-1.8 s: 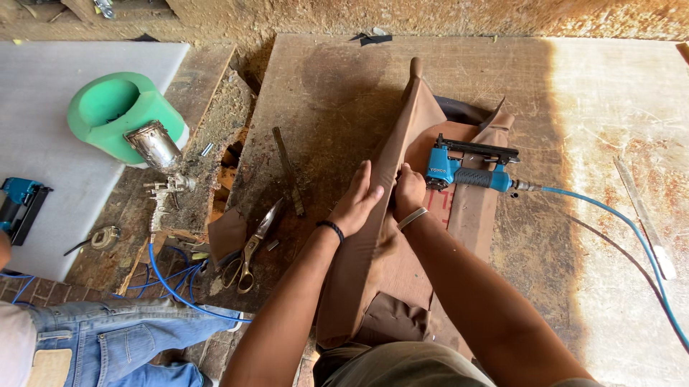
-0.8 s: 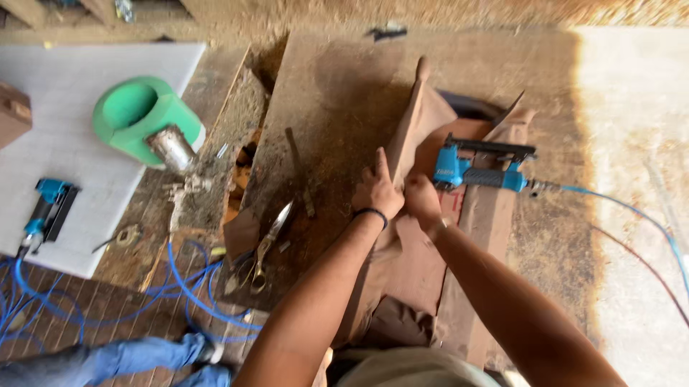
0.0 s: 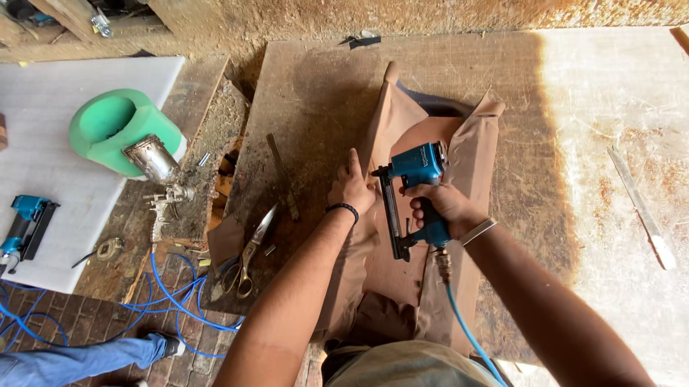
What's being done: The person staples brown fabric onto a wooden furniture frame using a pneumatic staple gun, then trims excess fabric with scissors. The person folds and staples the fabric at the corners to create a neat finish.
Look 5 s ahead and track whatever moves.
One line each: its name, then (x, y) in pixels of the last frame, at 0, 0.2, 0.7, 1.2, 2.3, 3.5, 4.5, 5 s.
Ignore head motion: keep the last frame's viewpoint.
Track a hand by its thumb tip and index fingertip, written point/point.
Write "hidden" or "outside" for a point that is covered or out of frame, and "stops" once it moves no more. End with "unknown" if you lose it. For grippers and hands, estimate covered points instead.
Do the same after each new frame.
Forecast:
blue pneumatic staple gun: (417, 193) (409, 201) (410, 219) (401, 222) (435, 193) (418, 195) (418, 195) (406, 186)
wooden frame covered in brown fabric: (415, 215) (411, 216) (406, 215) (400, 212) (408, 212) (423, 220) (415, 216) (408, 215)
left hand: (370, 188)/(351, 148) (371, 189)/(349, 148) (366, 226)/(348, 162) (355, 232)/(343, 170) (380, 220)/(351, 170) (391, 205)/(373, 170) (362, 238)/(339, 200) (355, 239)/(337, 194)
right hand: (408, 190)/(409, 193) (400, 200)/(398, 201) (401, 218)/(398, 220) (394, 221)/(390, 223) (415, 214)/(413, 192) (392, 225)/(385, 227) (373, 223)/(371, 230) (398, 210)/(400, 174)

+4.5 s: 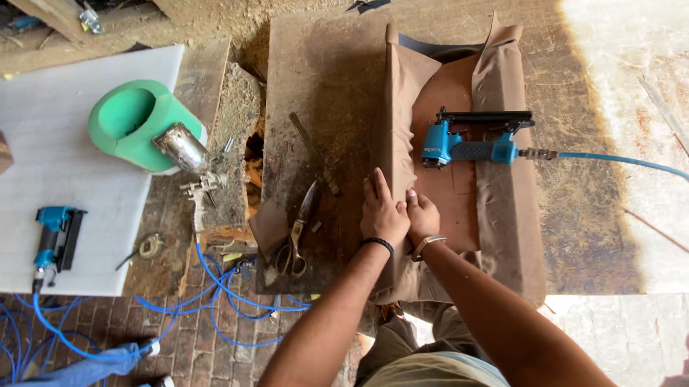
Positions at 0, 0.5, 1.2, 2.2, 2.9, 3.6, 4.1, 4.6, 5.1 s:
blue pneumatic staple gun: (468, 141) (456, 137) (422, 165) (432, 189) (435, 205) (434, 213) (434, 226) (432, 235) (425, 233)
wooden frame covered in brown fabric: (454, 174) (449, 173) (445, 157) (446, 154) (445, 155) (445, 157) (447, 158) (446, 154) (443, 153)
left hand: (403, 203)/(375, 167) (395, 205)/(373, 161) (389, 200)/(366, 158) (392, 203)/(367, 156) (388, 222)/(367, 183) (391, 219)/(367, 183) (391, 236)/(365, 198) (387, 235)/(364, 199) (360, 231)/(357, 201)
right hand: (411, 187)/(407, 196) (434, 171)/(434, 134) (437, 172)/(418, 157) (459, 193)/(457, 176) (461, 215)/(463, 196) (458, 219)/(451, 205) (457, 225)/(427, 207) (470, 254)/(469, 222) (463, 247)/(452, 218)

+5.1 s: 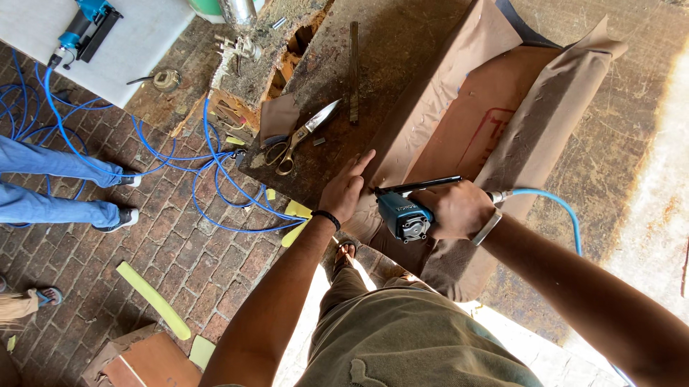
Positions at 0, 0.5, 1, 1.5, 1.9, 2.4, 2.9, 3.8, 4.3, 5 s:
blue pneumatic staple gun: (413, 209) (454, 215) (484, 217) (486, 183) (488, 184) (490, 187) (493, 200) (625, 243) (629, 252) (629, 252)
wooden frame covered in brown fabric: (474, 148) (473, 153) (478, 158) (476, 157) (472, 159) (471, 161) (467, 170) (475, 185) (474, 183) (483, 135)
left hand: (358, 177)/(371, 150) (366, 172)/(365, 156) (401, 198)/(385, 158) (397, 208)/(377, 166) (397, 206)/(380, 166) (402, 201)/(371, 157) (386, 205)/(367, 157) (380, 205)/(370, 156) (386, 200)/(372, 156) (446, 261)/(450, 240)
right hand: (439, 241)/(445, 212) (471, 241)/(455, 205) (464, 214)/(469, 218) (475, 178)/(487, 187) (476, 176)/(484, 178) (472, 175)/(481, 180) (468, 188)/(478, 186) (598, 224)/(601, 236) (512, 207)/(514, 219) (493, 128)/(466, 61)

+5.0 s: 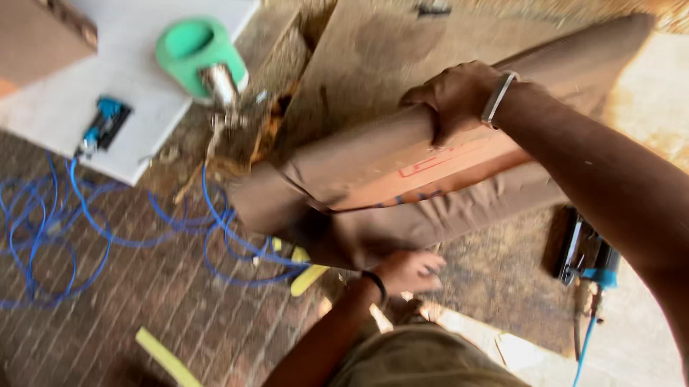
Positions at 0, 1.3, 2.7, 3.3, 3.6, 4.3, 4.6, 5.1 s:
wooden frame covered in brown fabric: (436, 161) (449, 187) (452, 182) (428, 170) (438, 174) (445, 170) stops
brass-handled scissors: (286, 189) (286, 189) (286, 189) (295, 193) (293, 202) (407, 208) (401, 206) (390, 222)
left hand: (435, 284)/(438, 263) (409, 297)/(403, 288) (311, 225)/(313, 216) (313, 211)/(312, 215) (331, 230)/(332, 228) (430, 224)/(433, 219) (394, 206)/(404, 214) (385, 221)/(381, 217)
right hand: (442, 154)/(408, 104) (434, 254)/(433, 234) (401, 278)/(409, 259) (374, 249)/(388, 240) (390, 260)/(401, 254) (416, 263)/(408, 247) (397, 248)/(404, 243) (387, 249)/(397, 244)

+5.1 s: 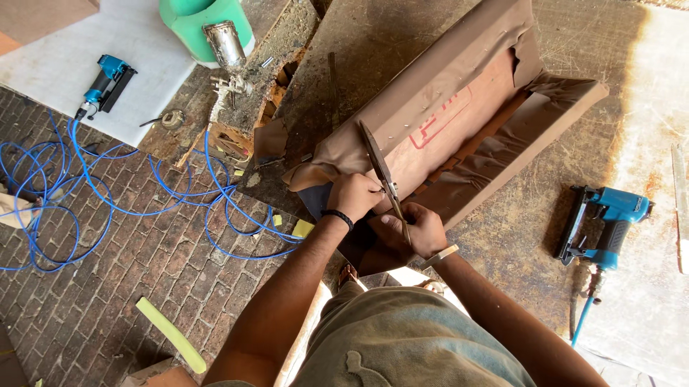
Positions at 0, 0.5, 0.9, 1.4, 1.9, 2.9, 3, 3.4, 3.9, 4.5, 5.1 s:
wooden frame covered in brown fabric: (447, 140) (447, 140) (450, 143) (451, 145) (451, 142) (452, 138) (451, 137) (452, 141) (463, 140) (398, 76) (355, 101)
brass-handled scissors: (389, 186) (385, 189) (390, 191) (393, 190) (393, 189) (372, 158) (370, 158) (394, 192) (417, 191) (518, 175) (369, 203)
left hand: (385, 193)/(381, 189) (379, 193)/(381, 198) (390, 197)/(388, 195) (390, 194)/(388, 197) (392, 196)/(386, 197) (402, 191)/(398, 190) (404, 196)/(402, 198) (369, 201)/(375, 203) (392, 170)/(371, 172) outside outside
right hand: (385, 221)/(395, 217) (379, 226)/(396, 217) (383, 232)/(403, 211) (388, 224)/(404, 227) (387, 224)/(405, 221) (397, 225)/(411, 216) (395, 224)/(410, 213) (395, 228)/(414, 221) (406, 226)/(418, 221) (444, 203)/(458, 192) (357, 240)/(369, 198)

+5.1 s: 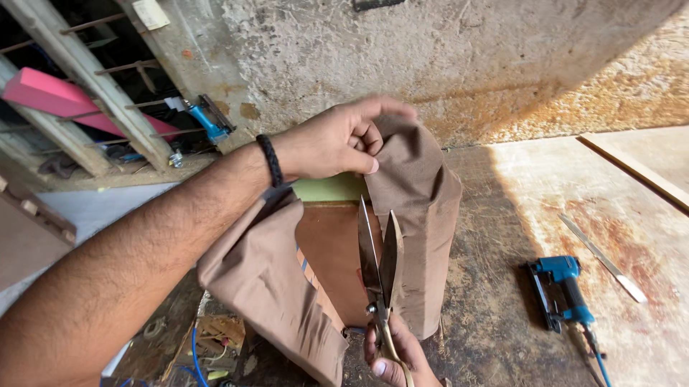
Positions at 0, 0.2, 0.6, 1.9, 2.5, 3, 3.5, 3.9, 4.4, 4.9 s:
wooden frame covered in brown fabric: (339, 253) (345, 259) (360, 260) (356, 256) (348, 242) (343, 253) (350, 258) (355, 251) (350, 255) (354, 241)
brass-handled scissors: (381, 301) (379, 308) (386, 302) (421, 241) (429, 227) (476, 172) (497, 292) (484, 297) (488, 322) hidden
left hand: (367, 170)/(396, 133) (364, 175)/(396, 173) (394, 146)/(403, 148) (351, 229)/(348, 234) (329, 244)/(325, 241) (341, 262)/(344, 275) (368, 180)/(370, 171) (330, 137)/(320, 122) (422, 245)/(410, 232) (398, 160)/(418, 142)
right hand: (374, 365)/(369, 326) (368, 373)/(356, 329) (373, 370)/(349, 347) (456, 295)/(423, 314) (445, 268)/(450, 279) (492, 232)/(490, 246) (485, 305)/(500, 329) (474, 293)/(478, 285) (429, 137)/(408, 128) (395, 183)/(436, 134)

